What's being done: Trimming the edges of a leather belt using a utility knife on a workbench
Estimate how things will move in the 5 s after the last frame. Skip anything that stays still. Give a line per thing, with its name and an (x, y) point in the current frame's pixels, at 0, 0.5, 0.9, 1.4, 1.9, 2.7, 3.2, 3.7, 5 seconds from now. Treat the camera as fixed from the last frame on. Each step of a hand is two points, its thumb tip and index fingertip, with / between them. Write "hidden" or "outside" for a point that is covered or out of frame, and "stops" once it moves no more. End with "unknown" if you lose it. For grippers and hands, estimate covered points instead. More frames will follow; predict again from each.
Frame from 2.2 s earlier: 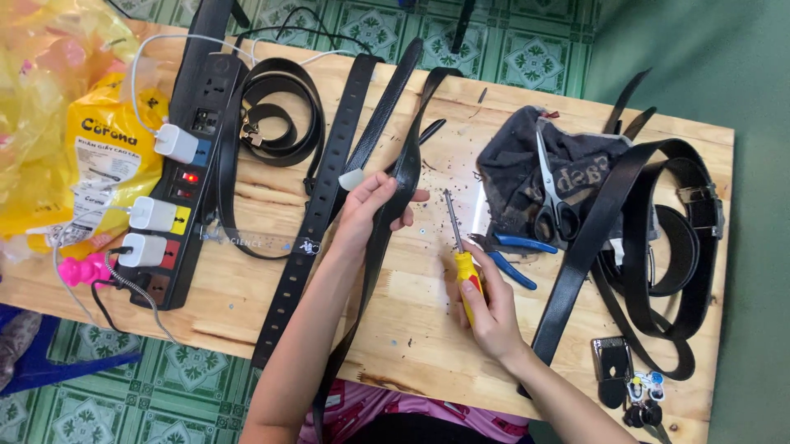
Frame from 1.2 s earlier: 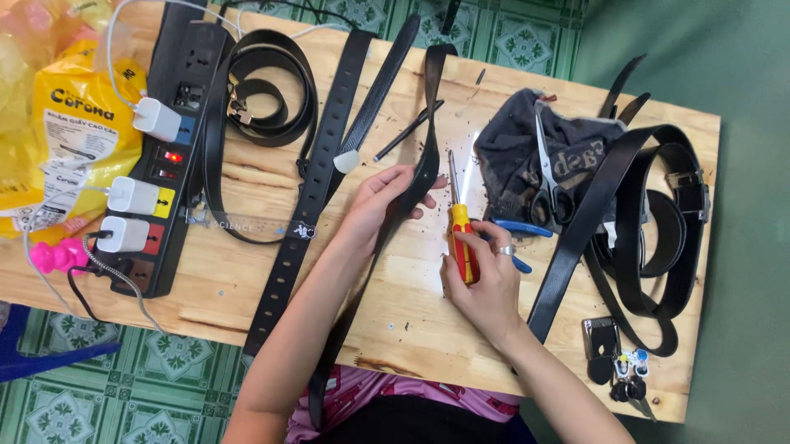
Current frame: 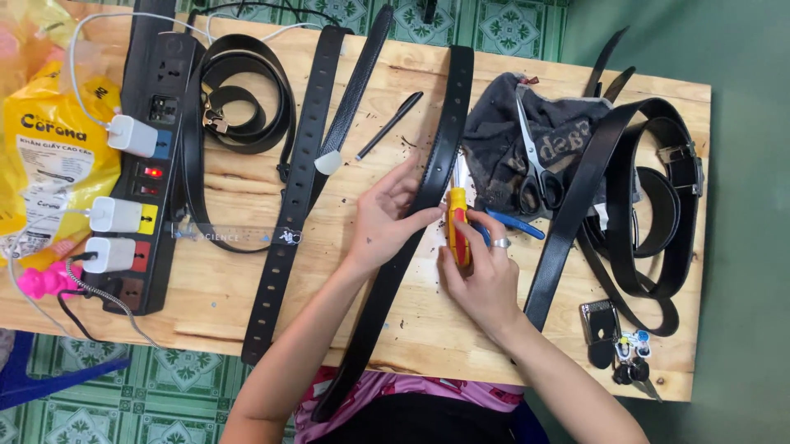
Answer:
black leather belt strap: (422, 207) (413, 202) (408, 200) (413, 201) (419, 199) (432, 212) stops
left hand: (443, 214)/(419, 156) (429, 204)/(428, 171) (426, 200)/(425, 166) (426, 205)/(422, 173) (425, 198)/(431, 180) (436, 216)/(436, 206) (447, 228)/(442, 191) (451, 228)/(449, 204) (445, 227)/(442, 199)
right hand: (444, 249)/(454, 220) (443, 252)/(450, 232) (449, 251)/(450, 237) (455, 252)/(452, 247) (453, 254)/(450, 254) (459, 247)/(453, 247) (458, 243)/(453, 240) (459, 243)/(453, 245) (462, 247)/(457, 248)

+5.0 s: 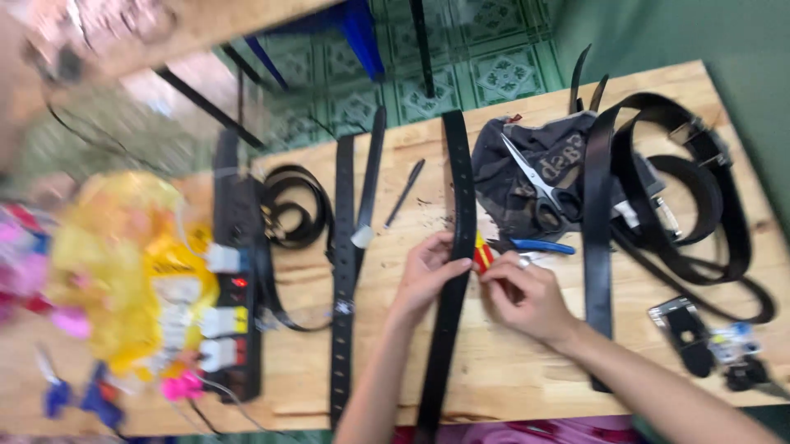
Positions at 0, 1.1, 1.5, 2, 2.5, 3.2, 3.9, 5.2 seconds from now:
black leather belt strap: (460, 259) (442, 259) (439, 266) (438, 261) (431, 256) (433, 250) (429, 253) (443, 254)
blue-handled cutting pliers: (528, 247) (528, 247) (528, 247) (528, 247) (528, 247) (507, 251) (485, 270) (515, 247)
left hand: (473, 264)/(463, 241) (451, 241)/(447, 227) (447, 249)/(431, 222) (447, 247)/(422, 219) (441, 239)/(428, 216) (440, 242)/(429, 215) (435, 244)/(425, 217) (450, 244)/(439, 219)
right hand: (486, 278)/(481, 280) (496, 261)/(490, 267) (495, 269)/(490, 276) (490, 272)/(482, 279) (489, 269)/(480, 276) (499, 260)/(504, 252) (477, 280)/(475, 267) (500, 251)/(510, 245)

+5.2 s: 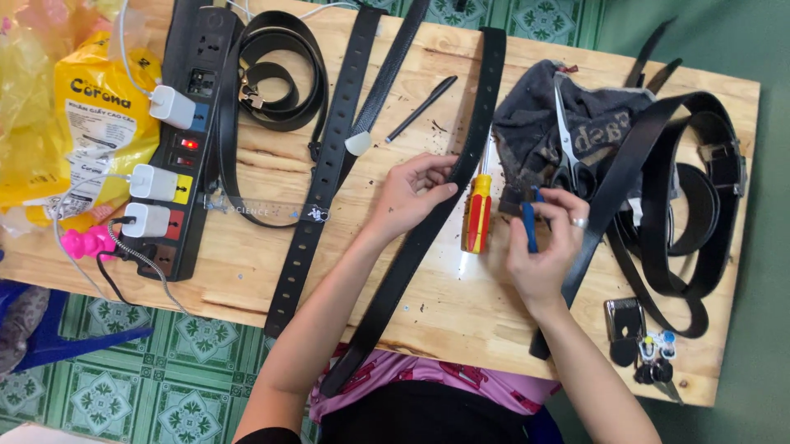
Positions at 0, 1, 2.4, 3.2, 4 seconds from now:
blue-handled cutting pliers: (530, 215) (507, 207) (512, 200) stops
clear plastic ruler: (265, 208) (265, 208) (435, 150) (429, 210) (428, 207)
left hand: (458, 188)/(457, 157) (449, 195)/(437, 170) (402, 147)/(410, 142) (441, 177)/(444, 152) (439, 167)/(444, 148)
right hand: (517, 215)/(530, 212) (489, 223)/(509, 207) (409, 211)/(419, 191) (467, 217)/(470, 218) (472, 209)/(472, 210)

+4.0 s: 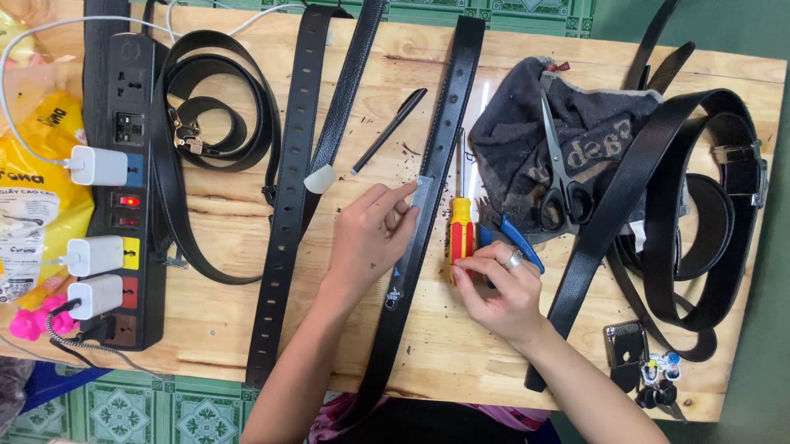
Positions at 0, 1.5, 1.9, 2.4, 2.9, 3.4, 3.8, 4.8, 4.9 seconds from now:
black pen: (390, 131) (390, 131) (390, 131) (390, 131) (390, 131) (390, 131) (390, 131) (564, 264) (579, 270)
right hand: (453, 263)/(453, 265) (453, 266)/(454, 268) (454, 267)/(455, 269) (454, 267)/(455, 271) (453, 269)/(454, 271) (473, 255)/(475, 258) (444, 216)/(435, 212) (568, 287)/(565, 266) (581, 293)/(582, 272)

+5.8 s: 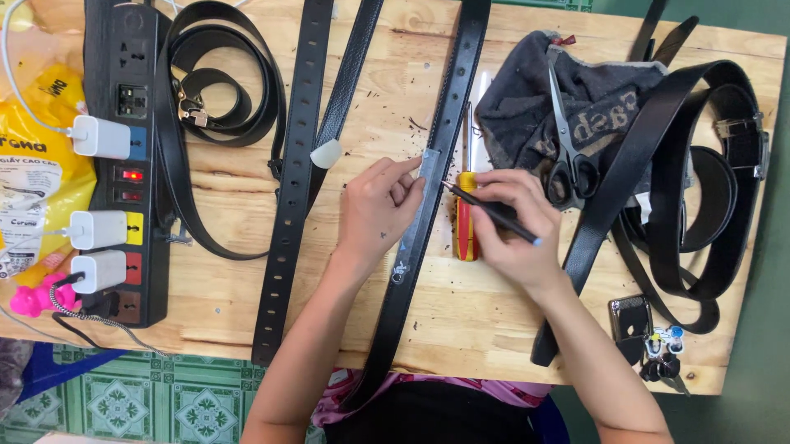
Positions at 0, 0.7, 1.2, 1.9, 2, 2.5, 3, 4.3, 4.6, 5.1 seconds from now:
clear plastic ruler: (415, 216) (412, 213) (413, 214) (414, 214) (414, 215) (410, 225) (366, 247) (387, 221) stops
black pen: (492, 213) (480, 207) (480, 206) (479, 205) (478, 206) (467, 201) (480, 176) (628, 220) (609, 207) (551, 218)
left hand: (419, 182)/(422, 164) (417, 179)/(421, 163) (417, 180)/(422, 162) (419, 180)/(423, 162) (419, 180)/(423, 162) (417, 182)/(420, 165) (383, 167)/(384, 148) (525, 284)/(536, 284) (507, 263)/(523, 258) (472, 230)/(497, 218)
right hand: (475, 200)/(474, 196) (466, 198)/(463, 193) (466, 197)/(462, 191) (466, 198)/(462, 192) (465, 199)/(462, 193) (450, 198)/(448, 194) (456, 183)/(458, 184) (637, 213)/(617, 196) (636, 209)/(600, 206) (575, 216)/(542, 216)

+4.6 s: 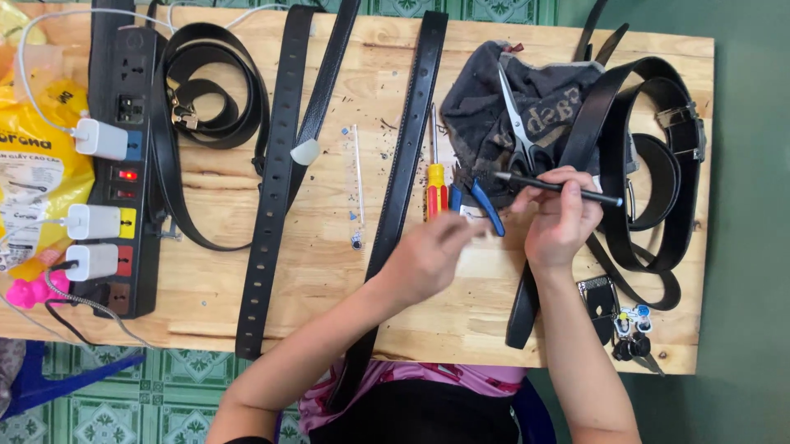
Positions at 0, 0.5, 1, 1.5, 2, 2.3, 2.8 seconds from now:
black pen: (558, 187) (505, 199) (493, 203) (473, 217) (461, 230) (400, 177) (341, 136)
left hand: (466, 238)/(479, 232) (430, 207)/(450, 193) (435, 210)/(453, 199) (453, 224)/(451, 216) (451, 231)/(451, 228) (402, 182)/(405, 175) (358, 160)/(357, 147)
right hand: (574, 182)/(545, 183) (521, 191)/(495, 195) (496, 195)/(478, 198) (519, 201)/(502, 184) (467, 229)/(472, 190) (499, 214)/(508, 178) (497, 207)/(499, 179)

